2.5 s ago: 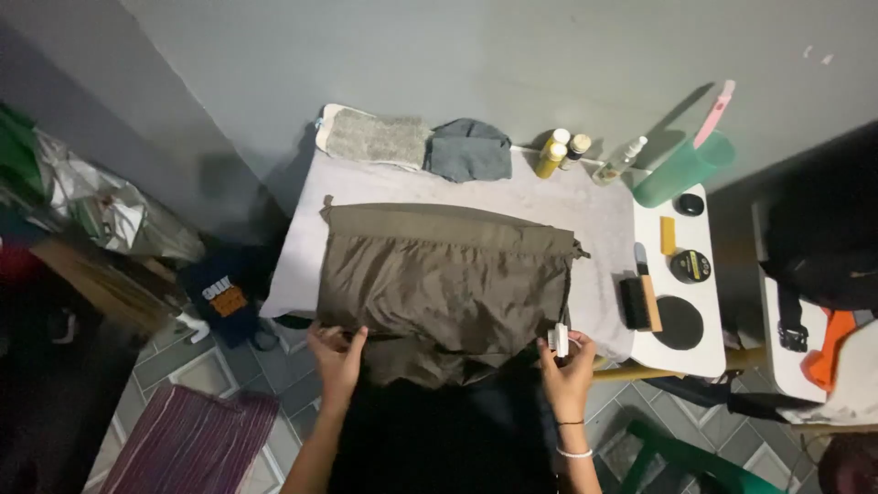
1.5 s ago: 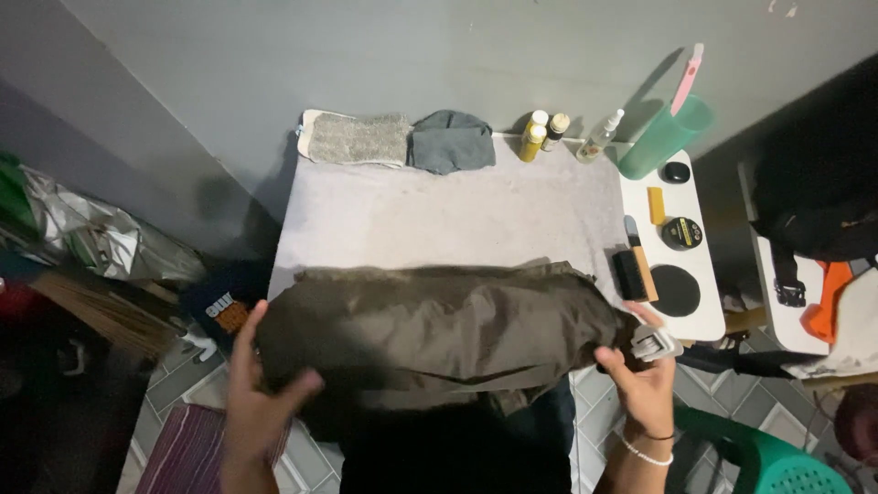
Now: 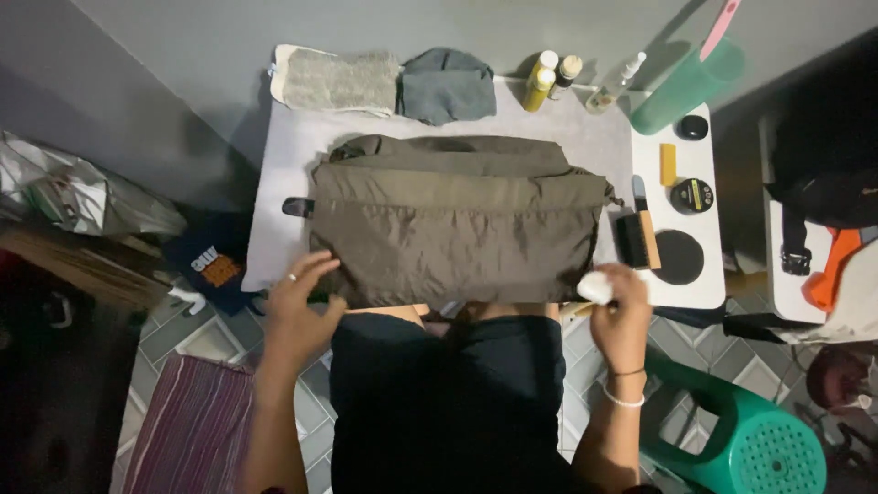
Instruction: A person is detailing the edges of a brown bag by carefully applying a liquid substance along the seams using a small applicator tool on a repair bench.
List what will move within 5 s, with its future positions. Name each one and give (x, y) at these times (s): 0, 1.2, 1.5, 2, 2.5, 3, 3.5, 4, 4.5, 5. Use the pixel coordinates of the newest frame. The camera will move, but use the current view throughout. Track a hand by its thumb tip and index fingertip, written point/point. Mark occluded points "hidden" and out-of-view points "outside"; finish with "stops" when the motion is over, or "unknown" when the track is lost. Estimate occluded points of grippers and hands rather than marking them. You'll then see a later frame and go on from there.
brown fabric drawstring bag: (456, 226) (453, 201) (447, 204) (449, 204) (449, 204) (449, 204) (449, 204) (452, 206) stops
white-headed brush with black handle: (601, 294) (579, 157) (580, 157) (633, 164) stops
left hand: (334, 299)/(339, 263) (351, 142)/(323, 119) (423, 155)/(409, 131) (464, 188)/(426, 131) (409, 157)/(372, 121) (386, 143)/(328, 119) (382, 143)/(335, 119) (384, 148)/(343, 141) (332, 258)/(326, 255) (326, 245)/(335, 237)
right hand: (603, 295)/(598, 276) (582, 159)/(588, 149) (582, 158)/(595, 139) (533, 168)/(585, 120) (536, 150)/(567, 124) (513, 164)/(547, 122) (505, 168)/(529, 128) (568, 144)/(581, 135) (601, 229)/(604, 231) (580, 232)/(598, 189)

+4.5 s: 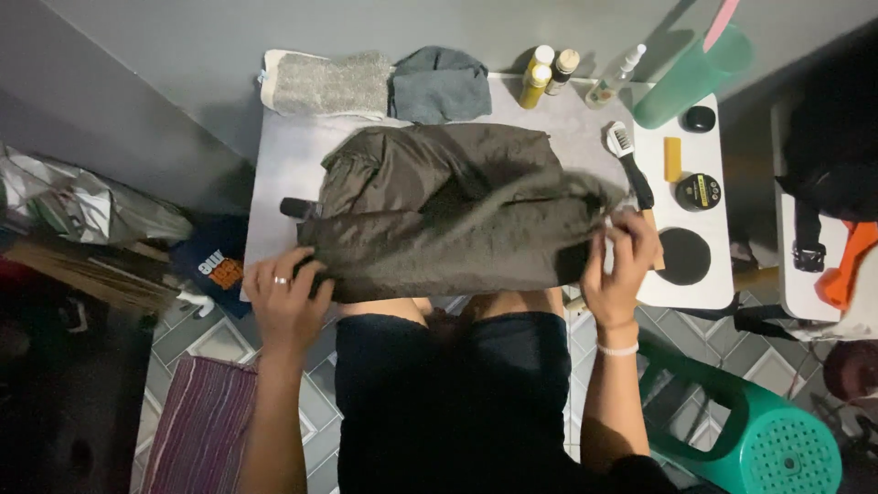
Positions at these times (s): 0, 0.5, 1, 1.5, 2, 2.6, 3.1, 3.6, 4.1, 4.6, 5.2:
left hand: (325, 268)/(318, 266) (318, 255)/(326, 248) (345, 283)/(331, 265) (463, 229)/(434, 137) (435, 194)/(401, 140) (376, 254)/(377, 232) (335, 252)/(333, 242) (306, 259)/(316, 242) (319, 262)/(316, 256) (352, 281)/(326, 238) (359, 210)/(363, 195)
right hand: (599, 233)/(602, 235) (578, 235)/(593, 194) (545, 259)/(560, 222) (469, 170)/(487, 121) (471, 178)/(508, 134) (542, 233)/(540, 210) (585, 227)/(584, 233) (611, 238)/(603, 239) (604, 263)/(596, 263) (578, 275)/(596, 243) (553, 183)/(560, 186)

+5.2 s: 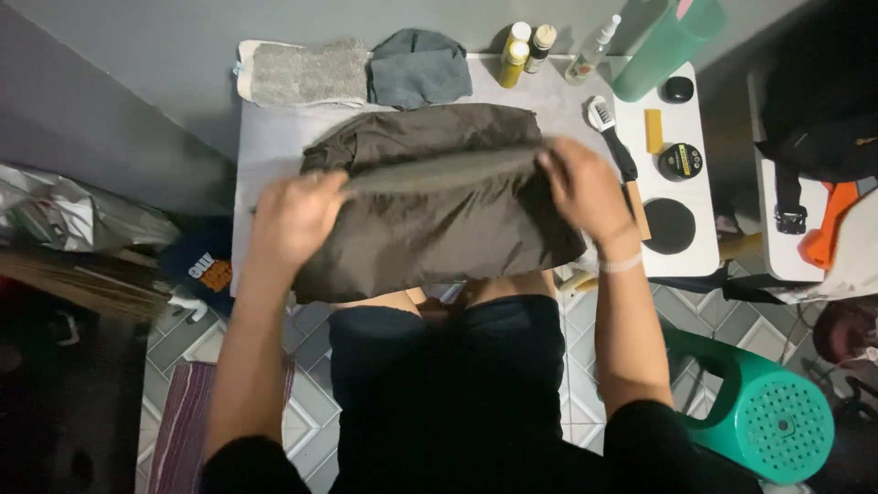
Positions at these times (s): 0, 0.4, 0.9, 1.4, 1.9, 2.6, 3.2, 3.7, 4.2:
brown fabric drawstring bag: (432, 204) (428, 201) (434, 201) (429, 202) (425, 199) (430, 184) stops
left hand: (343, 199)/(346, 183) (417, 195)/(403, 150) (376, 180)/(338, 119) (320, 210)/(291, 196) (308, 162)/(300, 181) (319, 123)/(294, 114) (429, 206)/(413, 157) (387, 165)/(365, 118) (492, 161)/(468, 93)
right hand: (535, 159)/(542, 162) (454, 178)/(458, 135) (523, 134)/(551, 105) (543, 201)/(568, 199) (531, 135)/(562, 95) (553, 113)/(561, 117) (440, 176)/(456, 132) (523, 177)/(570, 141) (481, 283)/(488, 283)

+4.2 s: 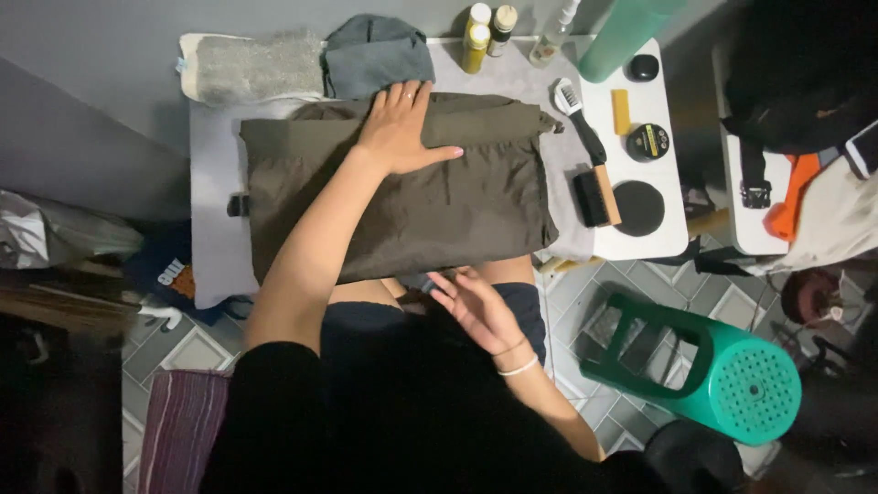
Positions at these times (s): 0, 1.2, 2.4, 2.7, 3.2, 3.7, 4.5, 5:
brown fabric drawstring bag: (401, 185) (423, 274) (401, 182) stops
left hand: (460, 152)/(431, 81) (353, 335)/(345, 278) (442, 206)/(403, 118) (448, 211)/(404, 124) (450, 218)/(403, 130) (418, 210)/(378, 150) (418, 205)/(381, 146) (419, 203)/(381, 146)
right hand: (455, 278)/(462, 278) (513, 299)/(508, 225) (423, 146)/(437, 103) (423, 145)/(439, 105) (423, 154)/(442, 111) (416, 186)/(430, 140) (639, 11)/outside outside

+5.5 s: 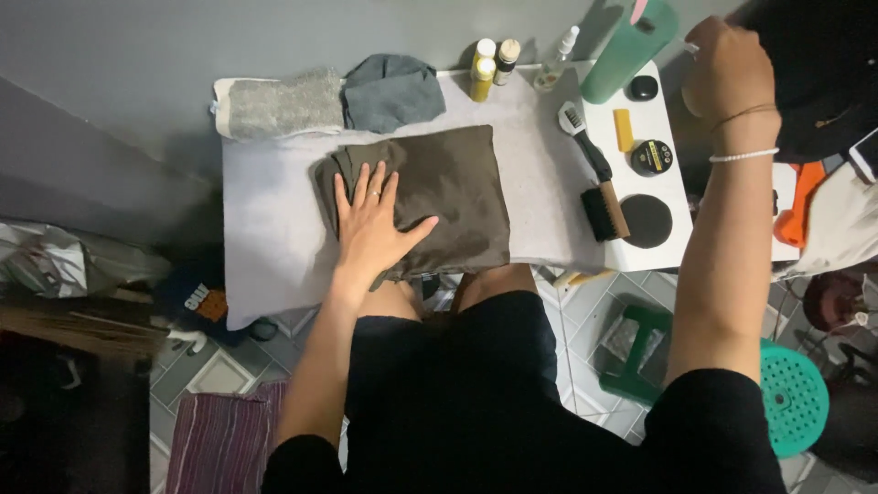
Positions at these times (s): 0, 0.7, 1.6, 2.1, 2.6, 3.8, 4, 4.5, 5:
small clear toothbrush applicator: (693, 51) (486, 162) (492, 158) (489, 167) (492, 174) (481, 138) (479, 140) (502, 138) (498, 146)
left hand: (436, 220)/(396, 172) (480, 212)/(429, 148) (478, 227)/(422, 150) (477, 228)/(422, 153) (475, 226)/(426, 161) (473, 225)/(426, 163) (470, 228)/(425, 163) (473, 225)/(429, 161) (474, 224)/(435, 160)
right hand: (718, 68)/(692, 43) (505, 181)/(495, 173) (505, 166)/(497, 157) (507, 177)/(500, 174) (507, 186)/(501, 180) (496, 147)/(488, 143) (493, 148)/(484, 141) (515, 147)/(509, 140) (509, 156)/(505, 155)

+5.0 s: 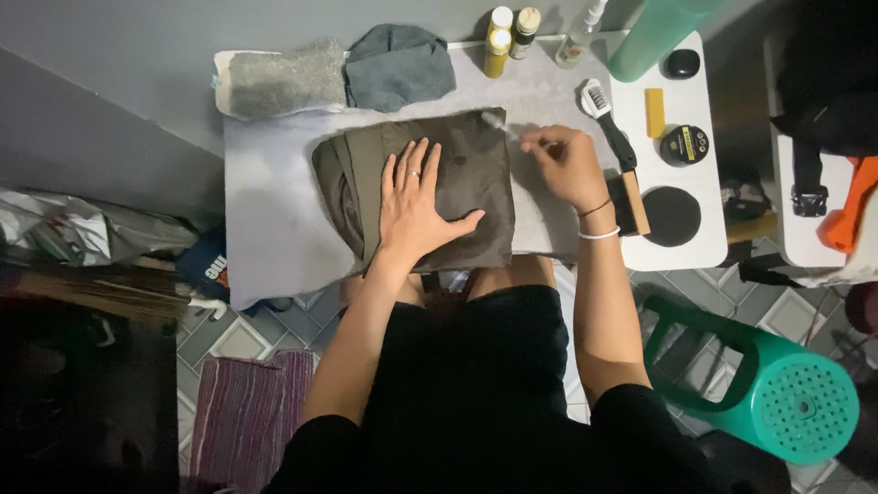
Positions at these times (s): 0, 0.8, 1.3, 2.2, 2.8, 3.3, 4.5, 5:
small clear toothbrush applicator: (510, 130) (511, 164) (510, 166) (506, 155) (505, 152) (507, 153) (517, 154) (513, 144)
right hand: (522, 143)/(518, 141) (523, 176)/(518, 173) (517, 178)/(519, 176) (517, 172)/(509, 161) (519, 169)/(511, 154) (518, 168)/(511, 158) (530, 166)/(521, 153) (524, 156)/(516, 146)

